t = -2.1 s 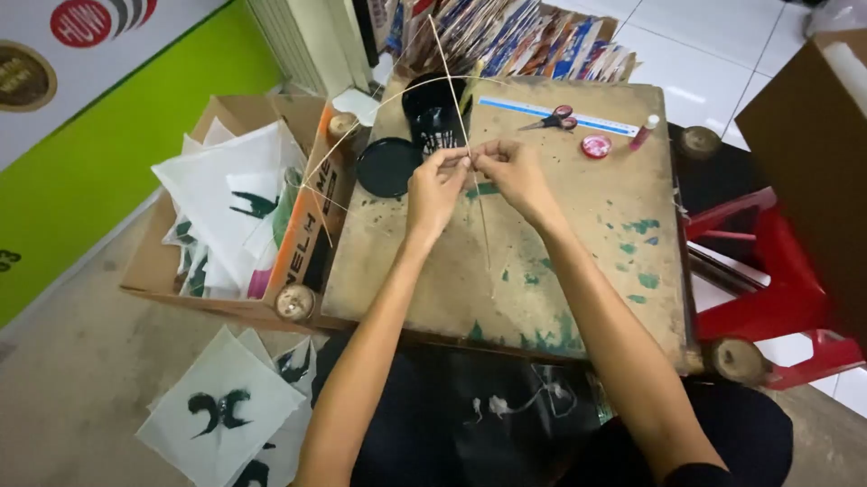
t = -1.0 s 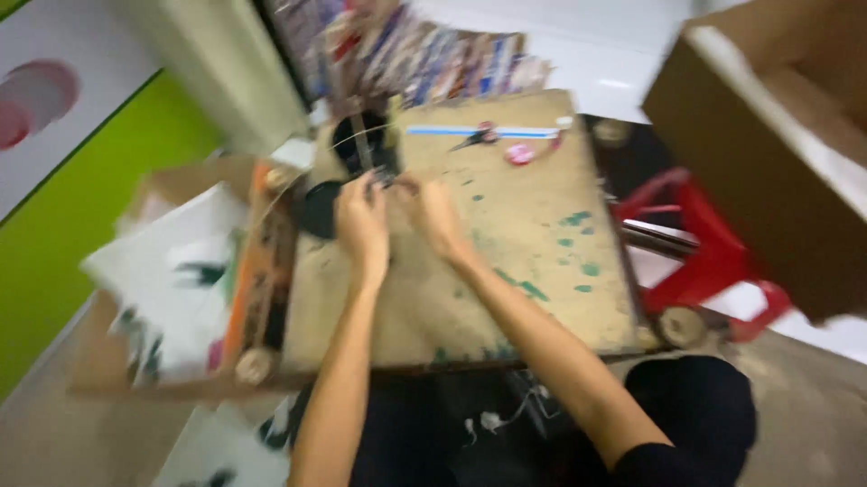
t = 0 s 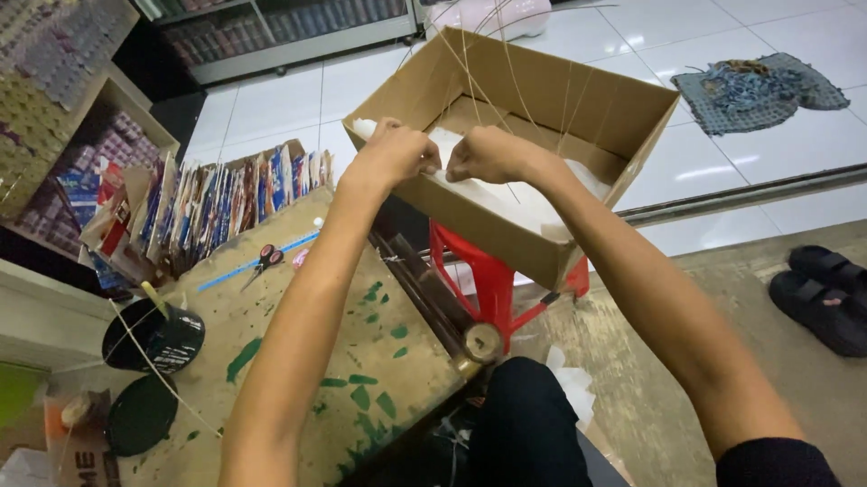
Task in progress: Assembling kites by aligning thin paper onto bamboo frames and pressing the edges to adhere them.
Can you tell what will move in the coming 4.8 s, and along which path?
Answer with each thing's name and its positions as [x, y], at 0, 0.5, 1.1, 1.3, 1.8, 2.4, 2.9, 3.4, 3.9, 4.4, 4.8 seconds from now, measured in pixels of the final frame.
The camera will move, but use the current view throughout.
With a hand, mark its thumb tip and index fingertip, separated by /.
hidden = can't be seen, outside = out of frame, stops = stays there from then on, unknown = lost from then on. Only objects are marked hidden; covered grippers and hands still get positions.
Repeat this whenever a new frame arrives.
thin white paper sheet: [504, 189] [495, 189] [469, 172] [468, 168] [457, 169] [451, 177] [451, 170] [421, 181] [371, 210] [374, 237] [369, 321]
left hand: [433, 172]/[433, 168] [431, 165]/[430, 164] [417, 95]/[416, 103] [408, 91]/[405, 91] [415, 207]/[410, 204] [422, 197]/[422, 191] [417, 204]/[415, 200] [327, 243]/[334, 235] [296, 315]/[298, 311] [222, 402]/[230, 388] [264, 478]/[275, 455]
right hand: [446, 180]/[452, 175] [447, 165]/[448, 171] [419, 103]/[447, 115] [409, 105]/[430, 113] [429, 212]/[430, 207] [439, 212]/[443, 215] [438, 199]/[442, 202] [435, 198]/[438, 202] [407, 235]/[381, 213] [335, 349]/[321, 350] [369, 433]/[359, 419]

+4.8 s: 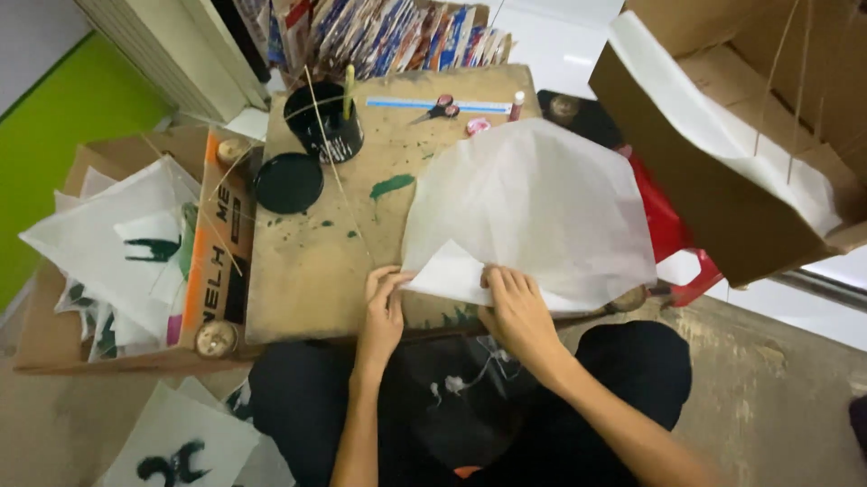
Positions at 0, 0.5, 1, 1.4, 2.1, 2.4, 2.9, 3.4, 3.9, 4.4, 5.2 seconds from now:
bamboo kite frame: [333, 165] [333, 165] [331, 169] [334, 154] [309, 130] [320, 125] [314, 121] [322, 137] stops
thin white paper sheet: [531, 216] [511, 236] [512, 234] [512, 234] [512, 234] [512, 234] [512, 234] [508, 240] [511, 236] [505, 242] [458, 275]
left hand: [395, 291]/[414, 279] [397, 304]/[417, 291] [337, 200]/[335, 200] [329, 165]/[336, 170] [299, 100]/[309, 96] [309, 97]/[313, 96] [301, 103]/[308, 100] [442, 232]/[448, 208] [460, 274]/[459, 251] [412, 277]/[412, 271] [452, 241]/[457, 234]
right hand: [484, 308]/[486, 292] [498, 293]/[495, 266] [384, 190]/[385, 186] [354, 159]/[351, 167] [302, 113]/[302, 119] [312, 93]/[309, 97] [325, 107]/[321, 107] [468, 147]/[467, 139] [490, 262]/[485, 244] [429, 291]/[419, 268] [552, 190]/[561, 183]

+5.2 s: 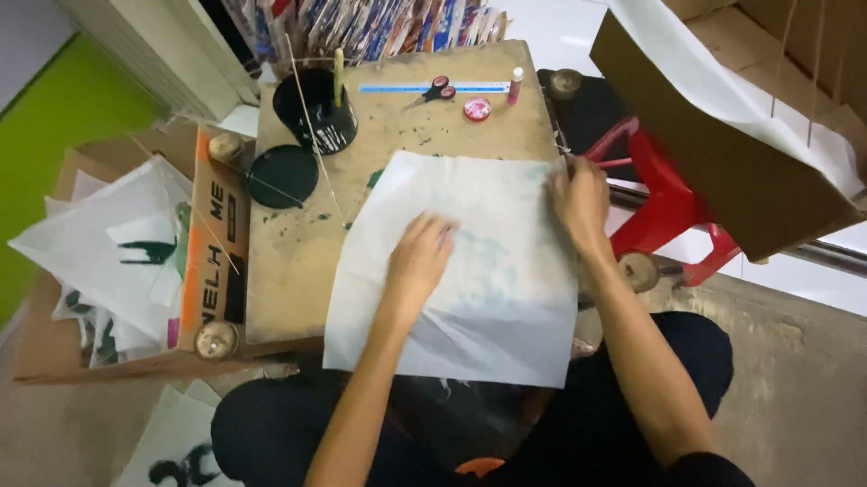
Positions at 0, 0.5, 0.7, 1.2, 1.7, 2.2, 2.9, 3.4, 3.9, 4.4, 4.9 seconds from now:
thin white paper sheet: [461, 268] [471, 266] [490, 260] [482, 268] [481, 246] [474, 243] [476, 261] stops
small round pink container: [477, 108] [477, 108] [477, 108] [477, 108] [477, 108] [477, 108] [478, 115] [467, 84] [486, 83] stops
small pink bottle with white cap: [515, 85] [515, 85] [515, 85] [515, 85] [515, 85] [515, 85] [514, 93] [515, 89] [509, 69] [502, 66] [500, 70]
left hand: [452, 232]/[457, 225] [531, 165]/[528, 150] [497, 156]/[492, 145] [495, 148]/[495, 143] [432, 143]/[433, 140] [425, 124]/[427, 124] [478, 125]/[473, 89] [470, 96]/[464, 55] [487, 89]/[481, 58] [490, 87]/[481, 58] [484, 92]/[475, 65]
right hand: [555, 174]/[563, 166] [563, 155]/[564, 146] [560, 130]/[563, 125] [507, 146]/[508, 143] [471, 137]/[471, 138] [467, 135]/[467, 130] [482, 127]/[491, 113] [492, 103]/[498, 97] [500, 80]/[509, 77] [501, 80]/[505, 77] [510, 82]/[515, 69]

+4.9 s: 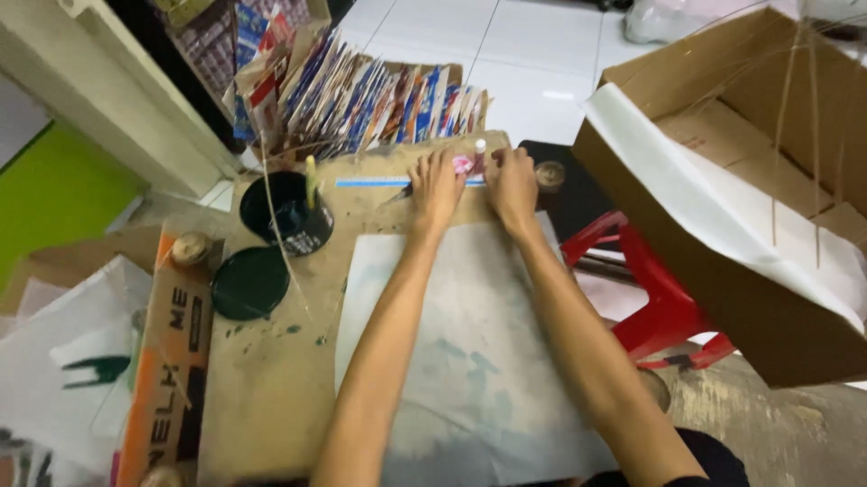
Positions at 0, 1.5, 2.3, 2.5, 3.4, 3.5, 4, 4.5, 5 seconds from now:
thin white paper sheet: [463, 352] [461, 320] [447, 311] [450, 311] [459, 314] [459, 313] [445, 319] [445, 308] [436, 307]
left hand: [463, 176]/[453, 151] [390, 301]/[367, 278] [438, 330]/[423, 299] [412, 336]/[390, 306] [317, 346]/[303, 339] [317, 348]/[307, 342] [304, 349]/[297, 344] [320, 332]/[311, 327] [317, 332]/[311, 329]
right hand: [490, 169]/[495, 157] [370, 232]/[365, 209] [441, 324]/[447, 287] [431, 326]/[442, 290] [321, 325]/[317, 325] [316, 327]/[312, 327] [353, 324]/[338, 318] [430, 306]/[427, 281] [421, 298]/[421, 277]

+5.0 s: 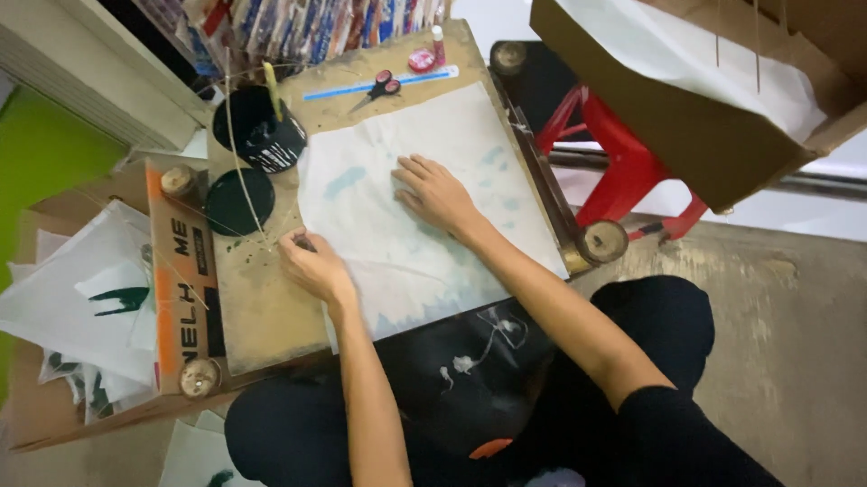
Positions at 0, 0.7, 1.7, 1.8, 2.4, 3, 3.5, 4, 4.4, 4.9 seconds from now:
left hand: [307, 236]/[300, 233] [472, 324]/[468, 289] [462, 309]/[469, 288] [460, 308]/[468, 288] [473, 306]/[473, 289] [492, 299]/[492, 293] [509, 282]/[508, 254] [514, 296]/[513, 262] [511, 296]/[514, 270] [516, 252]/[518, 231]
right hand: [397, 194]/[394, 175] [481, 308]/[469, 288] [481, 301]/[474, 292] [480, 300]/[472, 292] [484, 298]/[479, 290] [510, 294]/[508, 291] [529, 295]/[525, 292] [526, 280]/[520, 255] [527, 276]/[524, 257] [554, 244]/[558, 240]

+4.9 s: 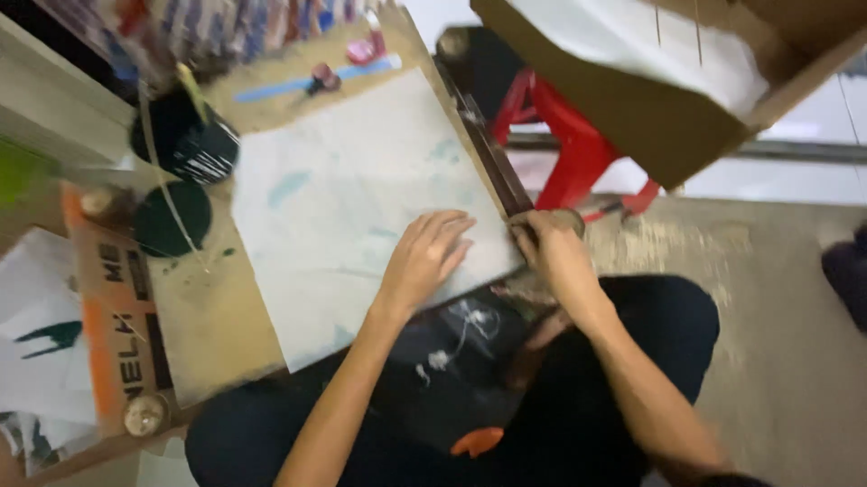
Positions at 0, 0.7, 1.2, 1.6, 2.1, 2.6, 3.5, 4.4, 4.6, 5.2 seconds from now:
left hand: [472, 244]/[473, 222] [501, 280]/[499, 264] [499, 278]/[498, 268] [493, 270]/[491, 267] [496, 274]/[493, 271] [494, 281]/[491, 263] [439, 230]/[427, 195] [373, 226]/[355, 196] [306, 234]/[282, 210] [327, 244]/[300, 218]
right hand: [511, 232]/[515, 227] [526, 268]/[535, 267] [518, 272]/[525, 266] [515, 250]/[519, 245] [510, 245]/[514, 235] [506, 253]/[515, 236] [446, 233]/[443, 203] [433, 228]/[431, 194] [434, 227]/[432, 193] [375, 214]/[364, 191]

